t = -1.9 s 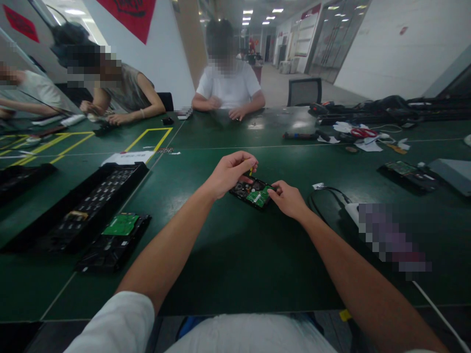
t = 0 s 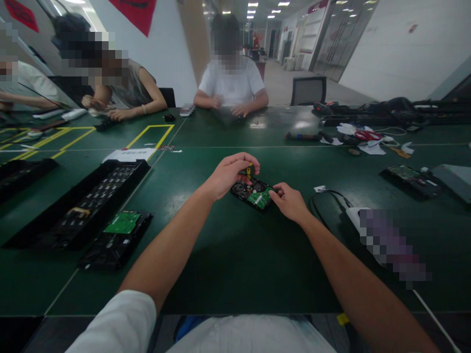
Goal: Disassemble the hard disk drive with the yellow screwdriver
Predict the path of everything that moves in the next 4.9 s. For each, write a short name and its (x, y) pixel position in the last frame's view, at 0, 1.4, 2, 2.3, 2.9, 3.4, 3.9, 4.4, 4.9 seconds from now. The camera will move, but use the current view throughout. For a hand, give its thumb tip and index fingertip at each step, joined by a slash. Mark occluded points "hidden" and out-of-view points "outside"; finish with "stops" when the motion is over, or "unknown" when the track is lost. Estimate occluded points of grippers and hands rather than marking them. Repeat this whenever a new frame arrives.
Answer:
left hand: (251, 164)/(258, 166) (264, 170)/(264, 174) (259, 166)/(258, 168) (258, 167)/(261, 169) (262, 167)/(262, 171) (260, 167)/(263, 165) (260, 167)/(260, 168) (256, 163)/(260, 165) (257, 166)/(263, 165)
right hand: (271, 192)/(273, 189) (271, 192)/(273, 189) (271, 192)/(273, 189) (272, 192)/(273, 189) (291, 182)/(285, 181) (289, 187)/(284, 182) (281, 192)/(273, 187) (281, 191)/(278, 191) (283, 191)/(280, 189)

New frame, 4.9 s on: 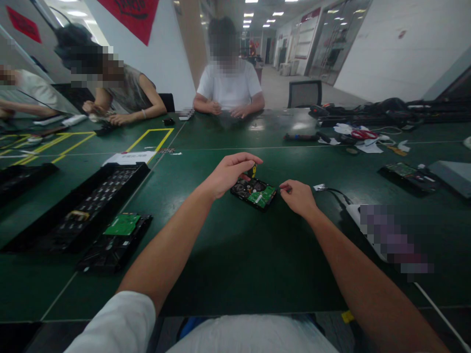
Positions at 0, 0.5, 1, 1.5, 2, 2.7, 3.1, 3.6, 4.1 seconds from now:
yellow and black screwdriver: (252, 171) (250, 168) (245, 168) (243, 165) (244, 166) (246, 166) (250, 168) stops
right hand: (283, 190)/(281, 188) (279, 191)/(275, 190) (271, 191)/(271, 189) (291, 184)/(284, 179) (276, 186)/(275, 188) (250, 206)/(260, 177) (259, 206)/(264, 180) (263, 203)/(271, 181) (264, 205)/(269, 183)

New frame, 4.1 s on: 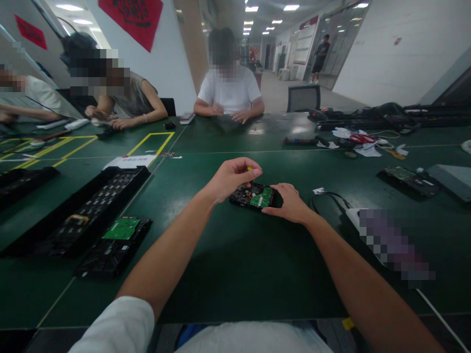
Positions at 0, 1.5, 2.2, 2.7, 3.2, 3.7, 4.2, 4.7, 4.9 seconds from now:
right hand: (264, 209)/(269, 187) (271, 194)/(271, 185) stops

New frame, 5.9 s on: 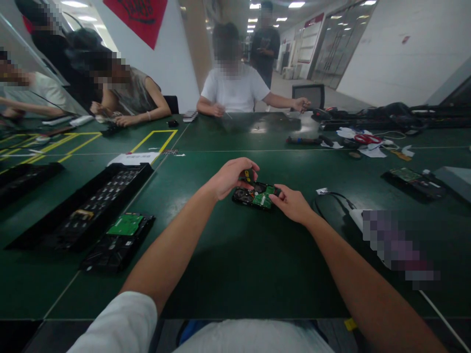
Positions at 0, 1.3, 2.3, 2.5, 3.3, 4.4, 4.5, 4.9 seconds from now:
left hand: (252, 164)/(257, 169) (258, 161)/(260, 167) (266, 162)/(263, 169) (261, 160)/(256, 168) (270, 166)/(265, 172) (266, 161)/(262, 172) stops

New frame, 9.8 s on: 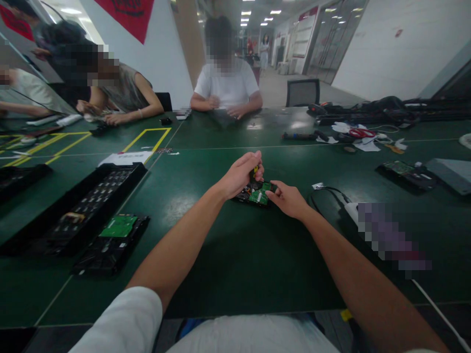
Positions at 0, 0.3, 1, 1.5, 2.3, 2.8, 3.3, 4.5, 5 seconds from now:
left hand: (262, 152)/(260, 163) (264, 155)/(260, 165) (264, 154)/(262, 165) (264, 158)/(264, 170) (264, 157)/(259, 164) (264, 161)/(262, 164) (259, 155)/(259, 167) (263, 155)/(265, 166) (265, 158)/(259, 163)

